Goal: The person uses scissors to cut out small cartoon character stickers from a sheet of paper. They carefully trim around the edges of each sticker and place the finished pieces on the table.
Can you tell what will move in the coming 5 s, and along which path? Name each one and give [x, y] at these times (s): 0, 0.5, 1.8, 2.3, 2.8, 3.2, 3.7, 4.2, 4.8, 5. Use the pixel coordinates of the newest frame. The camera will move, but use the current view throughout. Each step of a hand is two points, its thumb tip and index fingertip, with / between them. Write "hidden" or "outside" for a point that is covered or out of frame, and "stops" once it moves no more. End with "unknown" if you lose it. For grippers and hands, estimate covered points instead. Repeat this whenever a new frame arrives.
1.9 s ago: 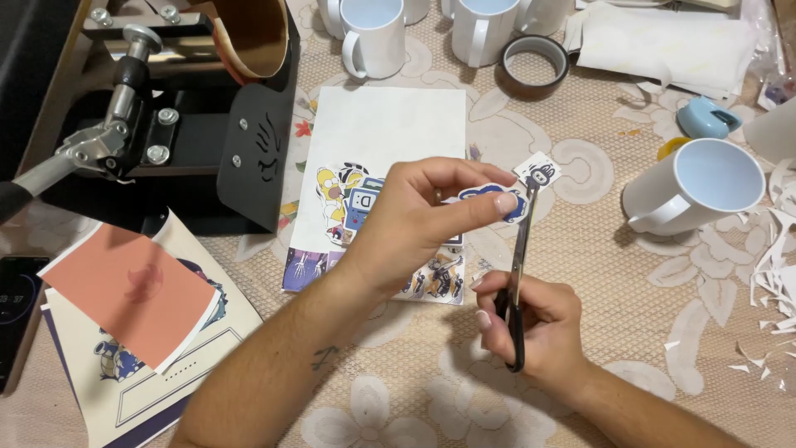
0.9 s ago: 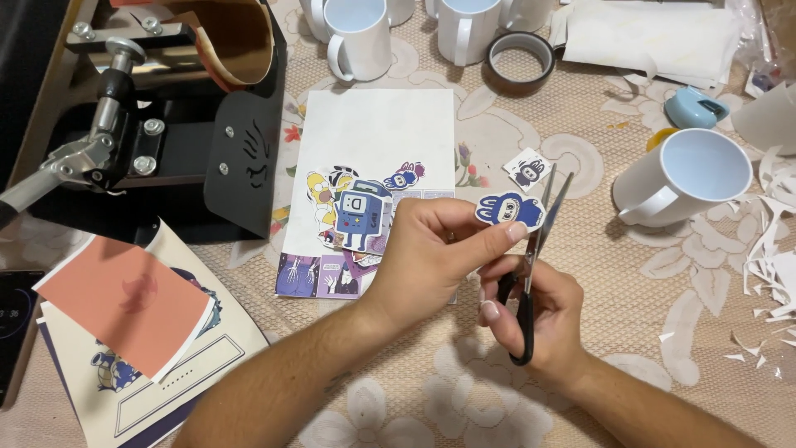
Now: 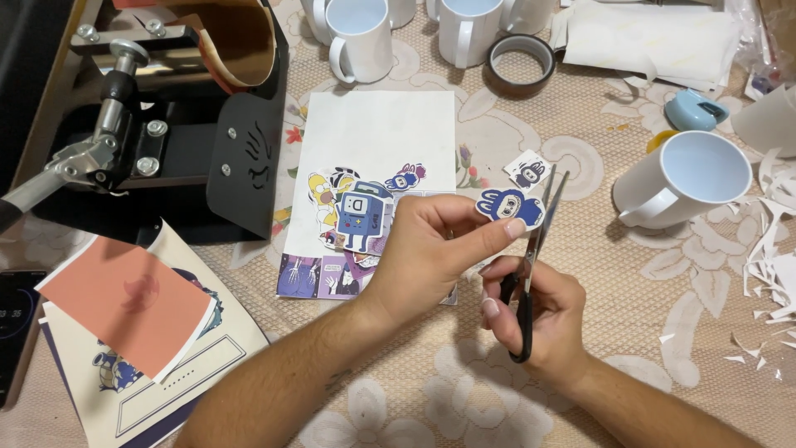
black-handled scissors: [527, 265] [526, 265] [773, 194] [763, 205] [752, 215] [675, 224] [672, 231] [689, 213] [743, 209] [751, 215]
blue bunny sticker: [511, 208] [511, 202] [435, 168] [405, 178] stops
dark purple bunny sticker: [529, 171] [529, 171] [529, 171] [529, 171] [529, 171] [529, 171] [531, 174] [542, 164] [595, 255] [588, 256]
left hand: [521, 226]/[490, 257] [517, 220]/[495, 248] [443, 182]/[417, 201] [396, 195]/[393, 196] [485, 185]/[476, 159] [526, 191]/[544, 160] [530, 170]/[527, 163] [563, 142]/[546, 147] [605, 256]/[591, 252] [613, 278]/[601, 269]
right hand: [485, 299]/[487, 280] [484, 298]/[485, 280] [723, 236]/[739, 195] unknown

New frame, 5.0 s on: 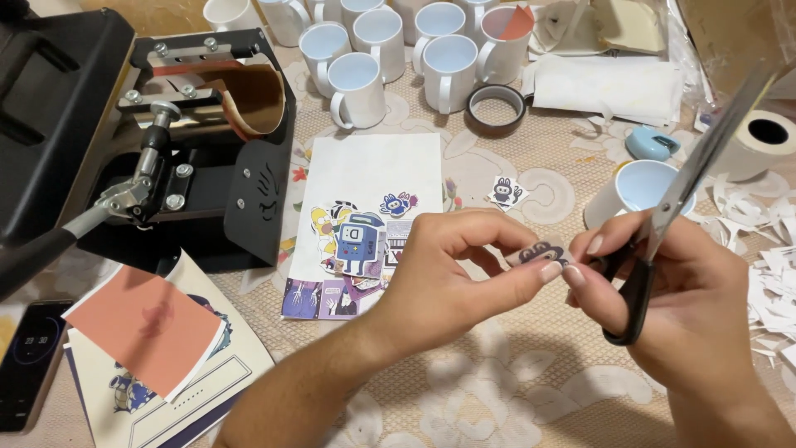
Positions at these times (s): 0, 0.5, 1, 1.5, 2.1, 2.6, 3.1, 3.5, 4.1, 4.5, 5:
black-handled scissors: [660, 218] [555, 280] [547, 279] [547, 278] [544, 279] [543, 279] [537, 282] [534, 285] [529, 290] [533, 279] [532, 277]
dark purple bunny sticker: [539, 256] [510, 241] [516, 239] [515, 236] [510, 231] [505, 225] [503, 217] [503, 214] [509, 210] [524, 223] [523, 228]
left hand: [552, 269]/[544, 263] [527, 248]/[516, 270] [528, 243]/[504, 275] [528, 241]/[500, 273] [526, 240]/[494, 276] [520, 237]/[505, 263] [509, 230]/[496, 250] [507, 226]/[473, 258] [501, 221]/[501, 217] [504, 224]/[501, 220] [505, 228]/[499, 223]
right hand: [567, 276]/[598, 256] [498, 345]/[519, 313] [490, 338]/[513, 311] [490, 336]/[511, 312] [489, 336]/[511, 313] [491, 332]/[509, 314] [490, 331]/[504, 318] [493, 332]/[502, 319] [489, 338]/[500, 327] [491, 336]/[501, 318] [491, 339]/[503, 318]

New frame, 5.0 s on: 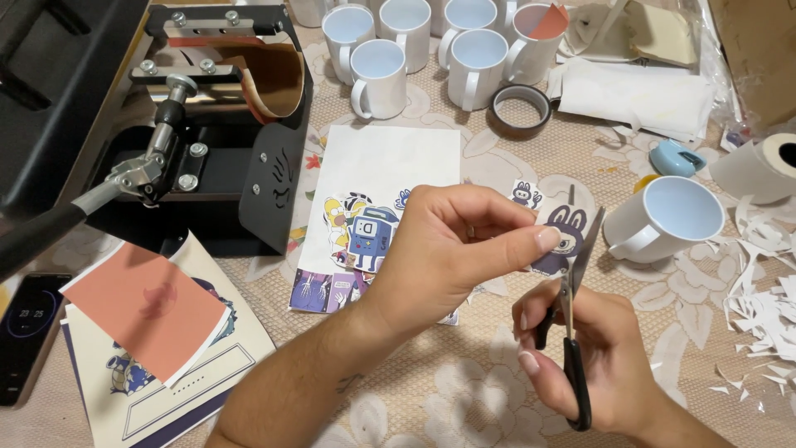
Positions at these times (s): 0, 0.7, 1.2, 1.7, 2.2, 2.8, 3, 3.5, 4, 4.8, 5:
black-handled scissors: [567, 291] [572, 293] [588, 296] [587, 291] [583, 292] [570, 288] [539, 314] [490, 354] stops
dark purple bunny sticker: [562, 239] [567, 246] [575, 251] [572, 247] [568, 243] [554, 233] [523, 264] [466, 313] [470, 317] stops
left hand: [551, 239]/[543, 234] [557, 246]/[551, 242] [574, 261]/[551, 296] [565, 251]/[543, 268] [556, 245]/[548, 245] [543, 232]/[537, 230] [519, 265]/[511, 262] [465, 304]/[461, 310] [472, 309]/[468, 312] stops
right hand: [520, 352]/[532, 331] [524, 354]/[532, 331] [535, 343]/[541, 328] [533, 340]/[544, 328] [528, 342]/[539, 330] [521, 340]/[532, 329] [502, 355]/[510, 347] [464, 390]/[473, 384] stops

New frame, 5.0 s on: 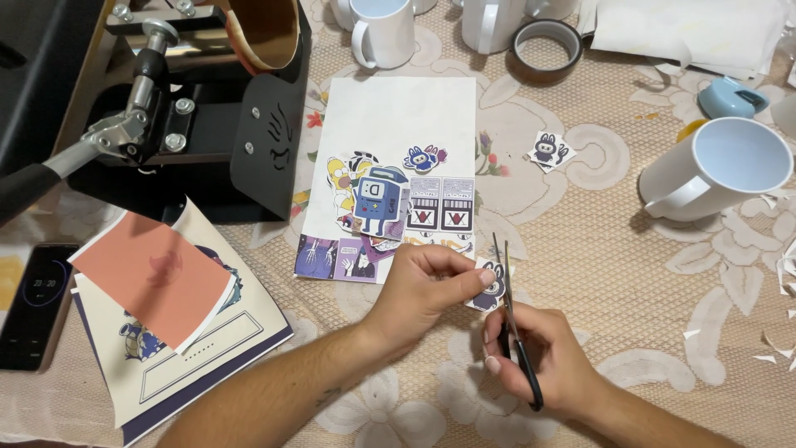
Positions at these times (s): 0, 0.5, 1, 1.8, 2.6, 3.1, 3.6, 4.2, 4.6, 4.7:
black-handled scissors: [510, 319] [511, 319] [513, 317] [513, 319] [511, 323] [585, 289] [510, 318] stops
dark purple bunny sticker: [490, 285] [492, 289] [495, 290] [484, 281] [479, 272] [475, 261] [473, 259] [484, 276] stops
left hand: [493, 276]/[486, 281] [495, 281]/[492, 284] [497, 281]/[490, 288] [490, 274]/[484, 275] [483, 268]/[479, 266] [485, 269]/[486, 254] [484, 266]/[487, 253] [487, 283]/[470, 266] [490, 282]/[463, 292] [490, 282]/[463, 292]
right hand: [485, 355]/[492, 348] [484, 355]/[491, 348] [486, 351]/[495, 345] [487, 353]/[495, 350] [487, 359]/[494, 355] [548, 333]/[532, 305] [480, 368]/[491, 344] [469, 371]/[487, 348] [474, 367]/[480, 340] [474, 368]/[480, 340]

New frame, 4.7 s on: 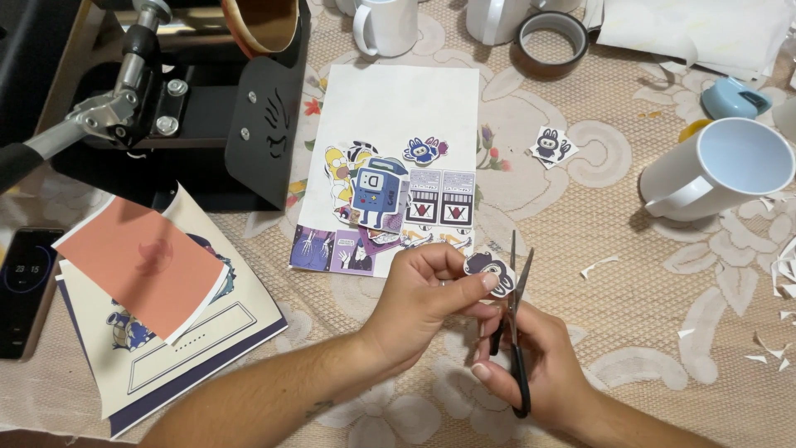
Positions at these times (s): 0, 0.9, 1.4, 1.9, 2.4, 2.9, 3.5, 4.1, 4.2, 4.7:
left hand: [492, 278]/[464, 288] [491, 274]/[473, 277] [489, 271]/[468, 277] [496, 280]/[481, 286] [496, 279]/[475, 282] [499, 284]/[481, 286] [501, 287]/[480, 291] [500, 283]/[484, 279] [497, 283]/[480, 276] [494, 283]/[494, 264]
right hand: [473, 365]/[479, 336] [479, 356]/[496, 353] [480, 364]/[489, 355] [480, 364]/[491, 356] [485, 363]/[495, 357] [485, 366]/[496, 357] [485, 363]/[497, 354] stops

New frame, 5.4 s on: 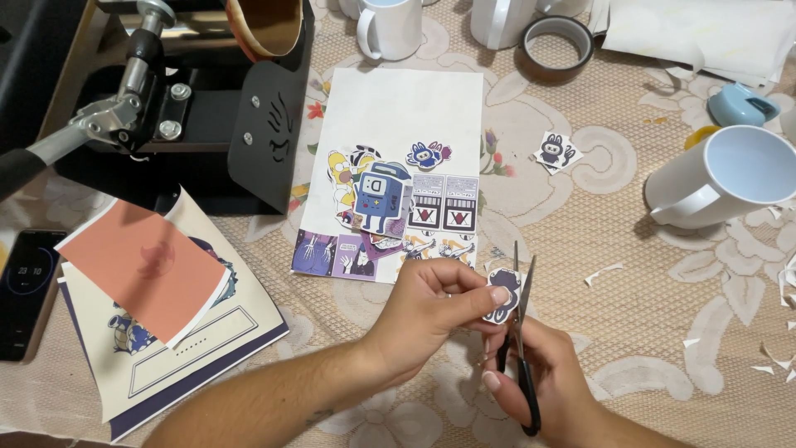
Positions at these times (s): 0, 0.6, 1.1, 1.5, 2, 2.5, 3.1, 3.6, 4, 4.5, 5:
dark purple bunny sticker: [501, 295] [501, 293] [498, 296] [500, 299] [501, 300] [509, 310] [511, 309] [506, 301] [501, 293] [496, 288] [495, 287]
left hand: [504, 294]/[494, 302] [502, 291]/[495, 297] [502, 293]/[496, 294] [504, 297]/[499, 297] [504, 298]/[498, 298] [511, 309]/[507, 307] [513, 310]/[507, 307] [508, 300]/[498, 299] [501, 292]/[491, 291] [497, 283]/[488, 286] [497, 282]/[489, 284]

